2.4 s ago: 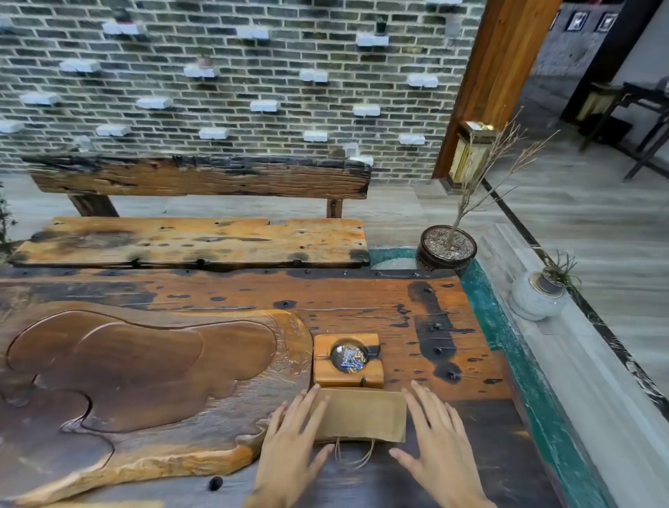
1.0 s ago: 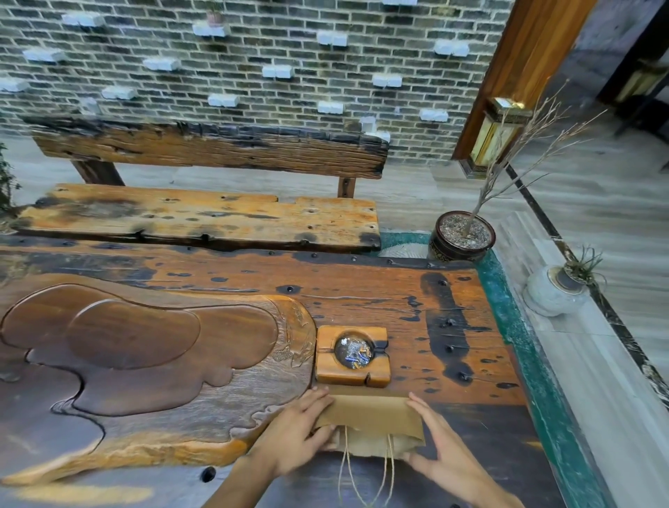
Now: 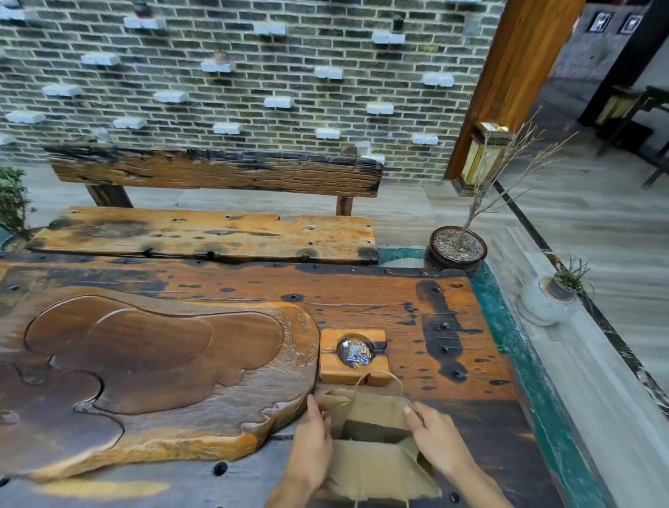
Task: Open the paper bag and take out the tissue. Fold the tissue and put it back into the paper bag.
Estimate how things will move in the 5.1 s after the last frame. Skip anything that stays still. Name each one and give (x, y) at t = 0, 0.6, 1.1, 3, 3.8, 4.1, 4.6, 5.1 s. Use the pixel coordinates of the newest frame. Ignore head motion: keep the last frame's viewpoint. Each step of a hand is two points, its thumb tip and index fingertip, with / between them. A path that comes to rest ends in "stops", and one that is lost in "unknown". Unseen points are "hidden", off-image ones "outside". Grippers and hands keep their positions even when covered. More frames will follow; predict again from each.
brown paper bag: (371, 445) (373, 448) (374, 463) (393, 465) (401, 456) (400, 499) stops
white tissue: hidden (363, 452) (363, 452) (375, 470) (389, 460) (397, 455) (422, 438) (385, 415)
left hand: (329, 415)/(305, 386) (326, 409)/(312, 392) (312, 419)/(316, 383) (338, 437)/(337, 405) (361, 445)/(349, 395) (391, 475)/(391, 389) (413, 416)/(394, 431) (369, 372)/(381, 372)
right hand: (406, 407)/(406, 409) (407, 412)/(414, 439) (408, 462)/(416, 498) (403, 478)/(399, 467) (417, 459)/(412, 469) (414, 440)/(425, 457) (426, 384)/(438, 396) (450, 352)/(409, 392)

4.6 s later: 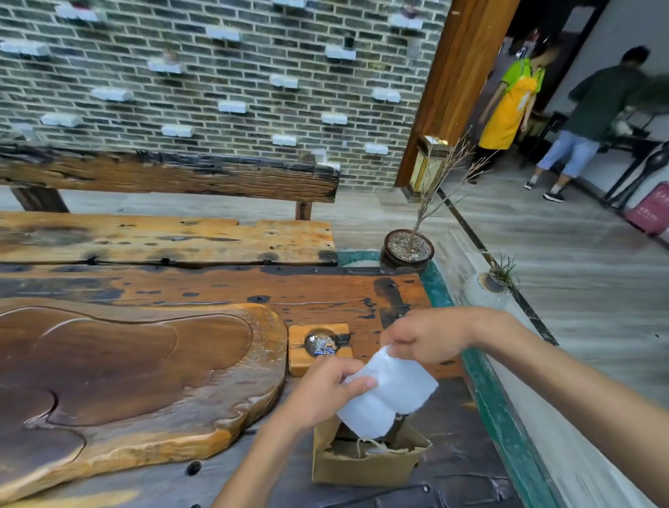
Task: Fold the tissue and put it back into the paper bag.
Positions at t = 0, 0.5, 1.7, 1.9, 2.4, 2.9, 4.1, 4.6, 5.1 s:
white tissue: (386, 393) (356, 377) (342, 392) (340, 389) (346, 394) (344, 400) (346, 386) (360, 417) (368, 411)
left hand: (377, 378)/(362, 394) (341, 344)/(351, 345) (319, 370)/(321, 373) (311, 371)/(323, 365) (307, 377)/(323, 368) (301, 391)/(331, 391) (319, 357)/(330, 368) (362, 369)/(356, 382) (359, 385)/(365, 390)
right hand: (387, 351)/(397, 360) (405, 325)/(373, 365) (364, 375)/(354, 359) (370, 377)/(359, 363) (372, 380)/(362, 373) (373, 364)/(364, 362) (369, 359)/(353, 373) (359, 393)/(357, 419) (367, 384)/(353, 392)

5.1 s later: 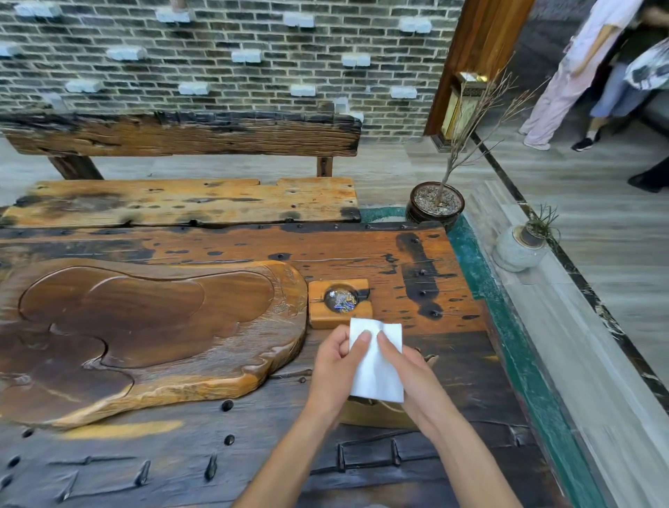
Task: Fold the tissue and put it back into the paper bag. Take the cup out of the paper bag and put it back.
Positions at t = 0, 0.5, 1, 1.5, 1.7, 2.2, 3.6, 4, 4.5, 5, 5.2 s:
brown paper bag: (374, 410) (374, 410) (383, 381) (356, 364) (348, 369) (359, 343) (363, 341) (366, 346) (370, 351) (370, 359) (373, 358)
white tissue: (376, 360) (470, 368) (438, 384) (402, 379) (385, 380) (361, 370) (344, 391) (344, 384) (356, 388) stops
left hand: (368, 336)/(374, 341) (353, 352)/(357, 362) (366, 377)/(360, 367) (332, 379)/(337, 362) (327, 376)/(330, 345) (324, 375)/(335, 339) (321, 374)/(331, 336) (320, 373)/(330, 335) (325, 367)/(334, 334) (322, 375)/(334, 338) (323, 373)/(334, 338)
right hand: (377, 335)/(363, 342) (481, 347)/(464, 355) (435, 356)/(434, 382) (397, 359)/(409, 386) (381, 362)/(384, 387) (362, 366)/(359, 374) (346, 388)/(344, 390) (345, 386)/(339, 388) (354, 380)/(361, 393) (377, 398)/(385, 391) (383, 401)/(396, 392)

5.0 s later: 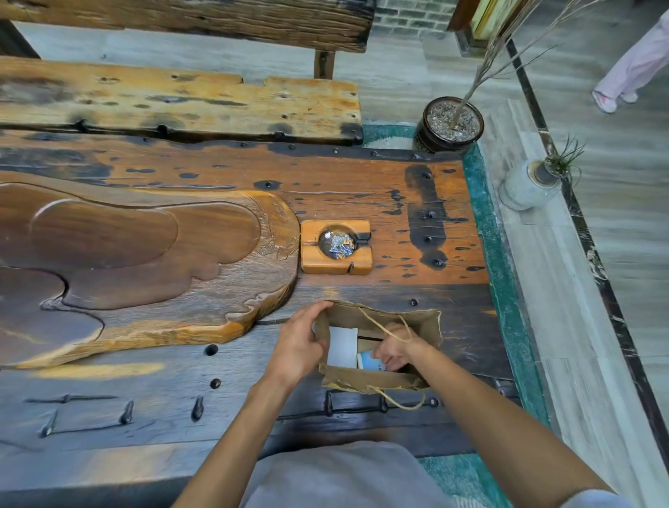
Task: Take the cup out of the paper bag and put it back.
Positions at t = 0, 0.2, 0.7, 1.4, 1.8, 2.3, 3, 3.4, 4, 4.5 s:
brown paper bag: (378, 349) (382, 348) (383, 351) (386, 353) (389, 357) (392, 355) (395, 350) (400, 353) (406, 354) (395, 347)
blue and white paper cup: (370, 361) (376, 360) (370, 360) (376, 352) (384, 356) (390, 353) (392, 353) (395, 358) stops
left hand: (316, 343)/(331, 302) (317, 341)/(332, 302) (315, 343)/(332, 303) (321, 341)/(335, 304) (322, 342)/(340, 306) (325, 340)/(345, 303) (340, 340)/(348, 303) (353, 344)/(356, 305) (319, 295)/(326, 302) (334, 298)/(355, 322)
right hand: (371, 357)/(380, 347) (378, 358)/(391, 347) (383, 352)/(383, 356) (389, 366)/(392, 354) (394, 362)/(400, 353) (408, 345)/(406, 338) (386, 348)/(402, 344) (394, 356)/(407, 366) (514, 304)/(487, 310) (456, 314)/(434, 335)

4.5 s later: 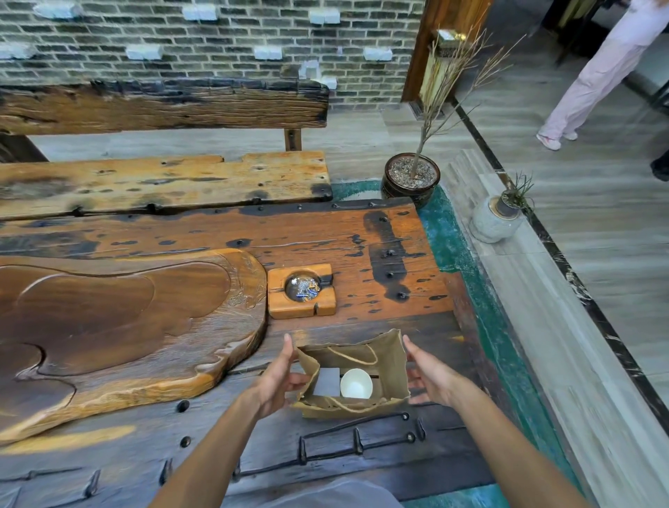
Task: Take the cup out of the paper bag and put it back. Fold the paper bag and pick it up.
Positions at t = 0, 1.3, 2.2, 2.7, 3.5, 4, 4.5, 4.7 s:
brown paper bag: (350, 377) (343, 393) (342, 390) (337, 367) (317, 196) (234, 100) outside hidden
left hand: (286, 334)/(312, 357) (333, 383)/(335, 377) (307, 390)/(310, 386) (297, 358)/(287, 367) (243, 167)/(251, 165) (87, 25)/(102, 16) outside unknown
right hand: (403, 337)/(391, 363) (343, 384)/(344, 372) (382, 388)/(380, 377) (377, 355)/(387, 358) (380, 161)/(388, 138) (361, 26)/outside outside unknown

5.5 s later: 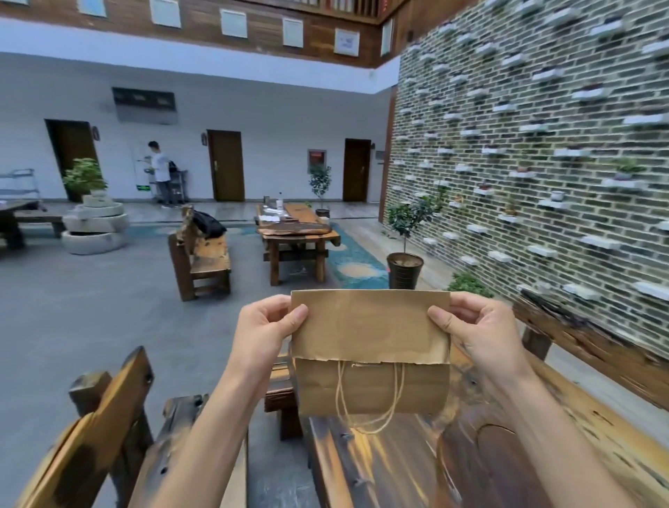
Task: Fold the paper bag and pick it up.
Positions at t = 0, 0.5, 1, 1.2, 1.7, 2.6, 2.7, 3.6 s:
brown paper bag: (371, 353) (336, 276) (353, 255) (364, 258) (381, 275) (390, 344) (388, 348) (382, 355)
left hand: (304, 308)/(314, 304) (295, 250)/(301, 247) (327, 237)/(331, 235) (343, 241)/(347, 240) (374, 262)/(375, 263) (385, 331)/(386, 332) (382, 335)/(385, 335) (380, 344)/(380, 345)
right hand: (428, 313)/(428, 299) (372, 253)/(371, 245) (382, 242)/(381, 233) (391, 247)/(390, 241) (404, 277)/(403, 273) (404, 359)/(406, 359) (402, 364)/(404, 364) (397, 365)/(396, 368)

